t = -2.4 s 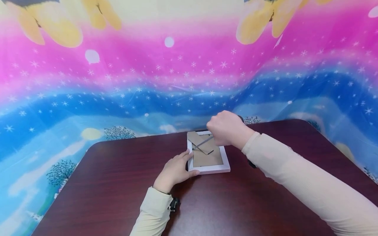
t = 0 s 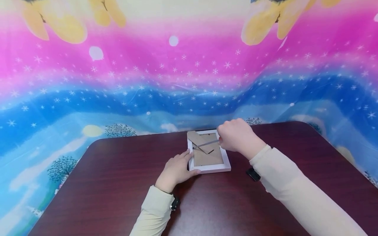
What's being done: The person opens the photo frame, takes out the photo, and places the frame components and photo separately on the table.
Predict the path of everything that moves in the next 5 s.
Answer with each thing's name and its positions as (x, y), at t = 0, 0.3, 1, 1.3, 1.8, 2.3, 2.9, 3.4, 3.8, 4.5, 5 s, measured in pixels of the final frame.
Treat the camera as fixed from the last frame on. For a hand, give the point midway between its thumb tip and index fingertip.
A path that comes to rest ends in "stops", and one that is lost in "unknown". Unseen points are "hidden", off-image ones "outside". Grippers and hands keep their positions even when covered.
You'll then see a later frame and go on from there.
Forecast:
screwdriver with orange and black handle: (220, 140) (225, 145) (234, 150) (235, 150) (239, 147) stops
left hand: (199, 162) (199, 162) (195, 165) (194, 165) (195, 165) (196, 168) (201, 172) (194, 160) (195, 161) stops
right hand: (227, 140) (231, 148) (236, 154) (238, 154) (242, 150) stops

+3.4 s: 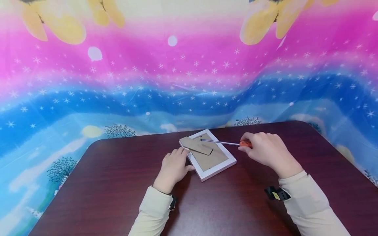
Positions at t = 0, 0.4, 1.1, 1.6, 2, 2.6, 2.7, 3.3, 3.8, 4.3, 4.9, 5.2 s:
white photo frame with cardboard back: (208, 153) (208, 154) (208, 155) (208, 156) (208, 156) (208, 158) (208, 158) (206, 156) (205, 155) (210, 153) (216, 151) (216, 151)

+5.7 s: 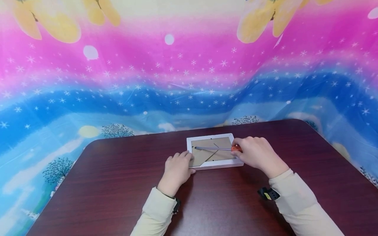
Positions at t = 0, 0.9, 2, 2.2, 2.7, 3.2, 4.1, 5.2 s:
screwdriver with orange and black handle: (233, 149) (231, 151) (224, 142) (222, 141) (231, 139) (228, 133) (219, 129) (213, 126)
right hand: (235, 152) (234, 155) (232, 143) (230, 143) (233, 142) (232, 134) (225, 129) (219, 125)

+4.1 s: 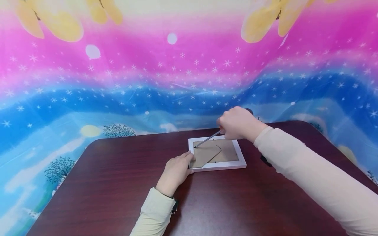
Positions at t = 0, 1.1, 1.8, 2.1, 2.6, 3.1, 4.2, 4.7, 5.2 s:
white photo frame with cardboard back: (216, 152) (216, 152) (215, 152) (215, 151) (215, 152) (215, 152) (206, 156) (214, 153) (215, 152)
screwdriver with orange and black handle: (221, 130) (216, 127) (224, 126) (225, 127) (223, 126) (222, 126) (195, 119) (210, 130) (227, 134)
right hand: (227, 130) (222, 126) (225, 128) (227, 128) (224, 127) (224, 127) (194, 131) (217, 131) (234, 134)

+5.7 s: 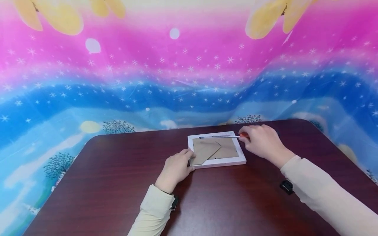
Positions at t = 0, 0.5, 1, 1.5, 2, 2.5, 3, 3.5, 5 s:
screwdriver with orange and black handle: (241, 136) (263, 140) (285, 144) (298, 145) (301, 145) (300, 145) (292, 142) (303, 149) (303, 149)
left hand: (197, 162) (196, 162) (196, 163) (196, 163) (196, 163) (197, 163) (199, 162) (201, 161) (233, 157)
right hand: (243, 136) (264, 143) (286, 146) (299, 148) (302, 148) (302, 148) (288, 140) (262, 135) (246, 146)

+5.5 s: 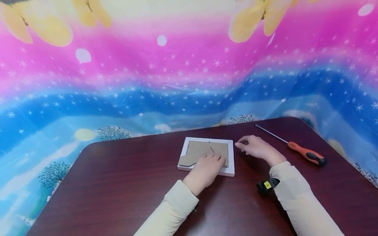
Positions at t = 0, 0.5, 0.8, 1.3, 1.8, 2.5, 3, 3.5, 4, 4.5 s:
white photo frame with cardboard back: (207, 155) (206, 159) (206, 161) (204, 162) (203, 162) (203, 161) (201, 155) (201, 150) stops
left hand: (221, 166) (216, 173) (212, 176) (197, 174) (190, 173) (190, 171) (188, 165) (185, 160) (186, 159) (184, 156)
right hand: (238, 145) (236, 146) (232, 149) (227, 162) (227, 170) (227, 168) (227, 149) (223, 143) (220, 149) (219, 148)

